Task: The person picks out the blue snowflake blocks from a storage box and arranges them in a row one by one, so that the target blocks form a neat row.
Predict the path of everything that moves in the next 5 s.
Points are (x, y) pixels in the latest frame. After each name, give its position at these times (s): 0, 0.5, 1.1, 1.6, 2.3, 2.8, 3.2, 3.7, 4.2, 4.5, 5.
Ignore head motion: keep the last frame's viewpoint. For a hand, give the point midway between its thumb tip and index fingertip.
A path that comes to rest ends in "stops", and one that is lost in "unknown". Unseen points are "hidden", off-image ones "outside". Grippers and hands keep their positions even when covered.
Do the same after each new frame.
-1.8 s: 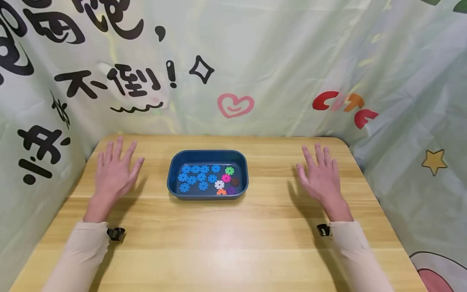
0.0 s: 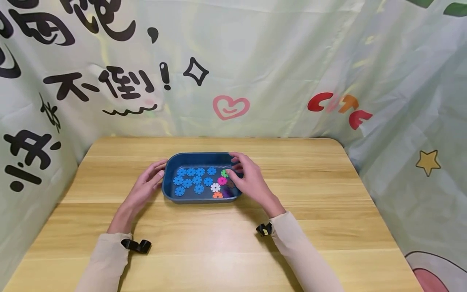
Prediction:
blue snowflake block: (212, 171) (212, 171) (212, 171) (210, 172) (209, 173) (213, 165) (218, 167) (226, 170) (238, 168) (240, 167) (247, 163)
right hand: (231, 163) (219, 163) (214, 169) (213, 173) (213, 170) (216, 163) (222, 165) (231, 168) (241, 170) (243, 169) (250, 165)

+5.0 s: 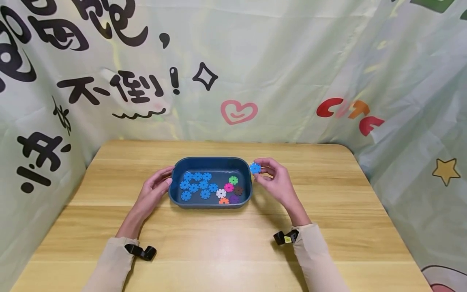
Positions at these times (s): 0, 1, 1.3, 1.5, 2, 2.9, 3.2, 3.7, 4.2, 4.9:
blue snowflake block: (255, 168) (263, 170) (261, 173) (262, 175) stops
right hand: (258, 170) (266, 171) (265, 174) (265, 176) (264, 178) (267, 171) (265, 166) (257, 168) (241, 174) (222, 178)

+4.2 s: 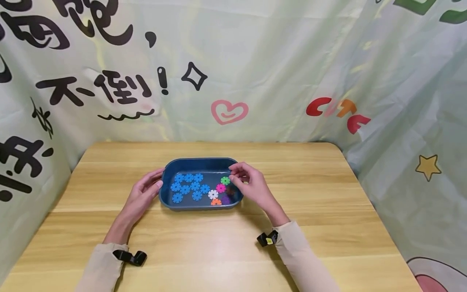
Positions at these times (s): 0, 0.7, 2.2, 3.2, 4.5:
blue snowflake block: (205, 189) (205, 189) (204, 187) (206, 175) (228, 177)
right hand: (233, 174) (214, 179) (208, 188) (208, 175) (230, 179)

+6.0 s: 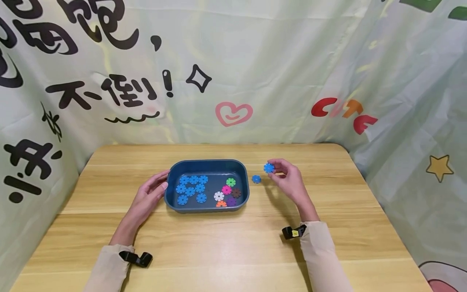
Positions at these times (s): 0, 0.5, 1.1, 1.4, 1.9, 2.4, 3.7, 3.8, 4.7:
blue snowflake block: (269, 168) (270, 173) (268, 178) (267, 179) (266, 179) (266, 179) hidden hidden (266, 179)
right hand: (272, 169) (273, 175) (271, 179) (271, 180) (270, 180) (270, 180) (261, 172) (259, 172) (231, 186)

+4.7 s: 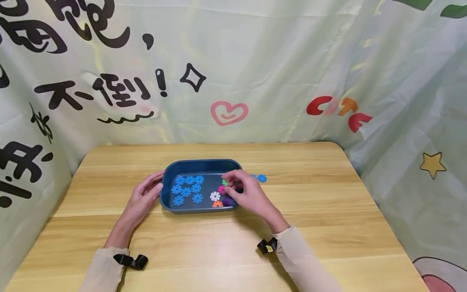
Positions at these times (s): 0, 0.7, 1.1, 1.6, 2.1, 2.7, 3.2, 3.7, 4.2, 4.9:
blue snowflake block: (198, 198) (198, 198) (198, 198) (197, 199) (197, 198) (197, 193) (204, 184) (214, 181) (225, 178) (238, 178)
right hand: (227, 186) (209, 188) (202, 193) (200, 198) (199, 199) (200, 191) (207, 182) (216, 179) (226, 178) (241, 180)

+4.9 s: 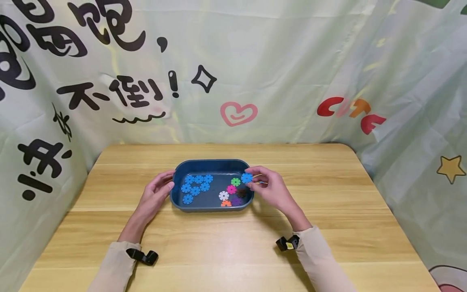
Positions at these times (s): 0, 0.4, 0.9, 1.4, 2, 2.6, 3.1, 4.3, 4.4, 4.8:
blue snowflake block: (247, 178) (255, 178) (262, 176) (274, 174) (280, 175) (282, 178) (281, 179) (280, 179) (280, 179) hidden
right hand: (250, 180) (259, 179) (266, 177) (279, 175) (285, 176) (287, 179) (286, 181) (286, 178) (285, 176) (278, 173)

